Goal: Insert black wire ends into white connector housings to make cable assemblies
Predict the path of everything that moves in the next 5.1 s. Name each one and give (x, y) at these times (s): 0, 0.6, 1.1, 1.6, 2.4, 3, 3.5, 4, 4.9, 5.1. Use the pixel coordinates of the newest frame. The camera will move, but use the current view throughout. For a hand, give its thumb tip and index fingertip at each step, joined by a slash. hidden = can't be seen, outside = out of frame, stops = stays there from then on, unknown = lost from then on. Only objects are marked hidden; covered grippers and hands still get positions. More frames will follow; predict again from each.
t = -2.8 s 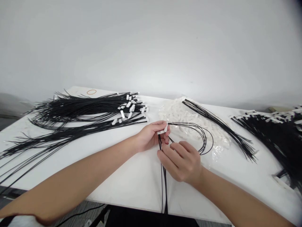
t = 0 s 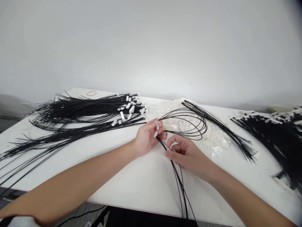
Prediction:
black wire cable assembly with white connectors: (167, 132) (167, 133) (167, 135) stops
left hand: (160, 122)/(160, 127) (160, 121)/(160, 126) (163, 123)/(163, 128) (165, 125)/(165, 129) (165, 126)/(165, 130) (166, 126)/(166, 130) (166, 125)/(166, 130) (169, 126)/(169, 132) (167, 125)/(167, 130) (166, 125)/(167, 130)
right hand: (167, 152)/(169, 151) (278, 107)/(253, 118) (192, 142)/(185, 136) (179, 139)/(175, 135) (178, 141)/(175, 138) (177, 142)/(174, 140) (178, 142)/(174, 140) (179, 140)/(175, 138) (170, 151)/(174, 153) (169, 149)/(172, 152)

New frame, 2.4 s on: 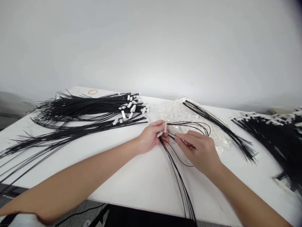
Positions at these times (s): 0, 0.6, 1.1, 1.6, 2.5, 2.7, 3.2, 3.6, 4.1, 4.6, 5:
right hand: (179, 140)/(176, 137) (179, 142)/(175, 139) (179, 142)/(176, 140) (180, 140)/(177, 138) (171, 151)/(175, 153) (170, 148)/(173, 152) (172, 146)/(170, 147) (173, 145)/(174, 150) (175, 141)/(175, 142) (178, 147)/(173, 148) (186, 164)/(179, 161)

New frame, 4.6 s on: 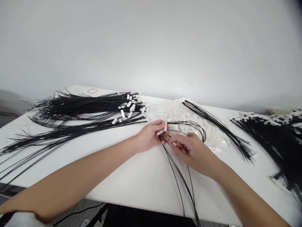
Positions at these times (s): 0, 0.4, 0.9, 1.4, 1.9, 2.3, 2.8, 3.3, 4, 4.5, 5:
right hand: (176, 147)/(172, 147) (185, 164)/(177, 161) (206, 146)/(201, 143) (252, 105)/(236, 106) (189, 133)/(191, 135) (185, 135)/(188, 138) (186, 135)/(188, 139) (184, 137)/(183, 137) (180, 140)/(177, 139) (177, 146)/(175, 146) (173, 152)/(177, 156)

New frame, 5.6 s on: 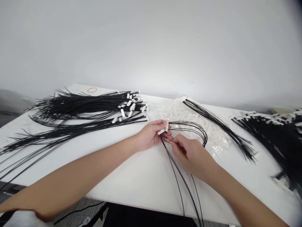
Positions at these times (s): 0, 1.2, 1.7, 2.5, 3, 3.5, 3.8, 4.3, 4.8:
right hand: (174, 146)/(179, 152) (257, 108)/(244, 105) (194, 135)/(197, 141) (197, 137)/(202, 143) (198, 135)/(201, 142) (198, 134)/(199, 141) stops

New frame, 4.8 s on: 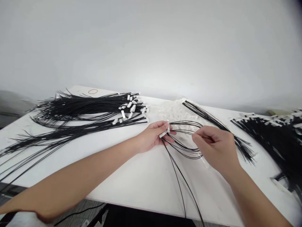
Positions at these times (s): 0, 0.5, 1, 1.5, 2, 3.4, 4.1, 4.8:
black wire cable assembly with white connectors: (171, 137) (171, 135) (165, 125) (169, 127) stops
left hand: (169, 124)/(172, 129) (170, 123)/(171, 128) (164, 115)/(165, 117) (167, 118)/(168, 120) stops
right hand: (196, 137)/(198, 143) (183, 134)/(179, 132) (172, 122)/(171, 121) (176, 135)/(173, 137) (170, 138)/(171, 144) (227, 102)/(218, 104) (192, 125)/(193, 128) (192, 127)/(193, 129)

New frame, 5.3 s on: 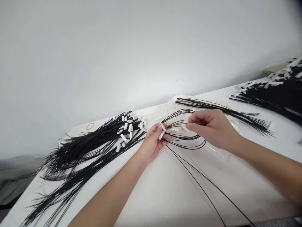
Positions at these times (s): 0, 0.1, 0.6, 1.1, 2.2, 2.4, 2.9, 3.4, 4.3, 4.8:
black wire cable assembly with white connectors: (169, 134) (169, 134) (168, 134) (168, 134) (172, 137) stops
left hand: (163, 125)/(166, 126) (163, 125)/(166, 126) (162, 125)/(165, 125) (163, 125)/(165, 125) (167, 128)/(169, 129) (167, 128)/(169, 129) (167, 129)/(170, 130) stops
right hand: (189, 126)/(193, 130) (188, 126)/(193, 130) (187, 127)/(193, 132) (189, 125)/(194, 130) (184, 133)/(182, 135) (184, 133)/(182, 135) (181, 134)/(182, 136) (179, 136)/(181, 137) (187, 131)/(182, 132) (183, 135)/(181, 135)

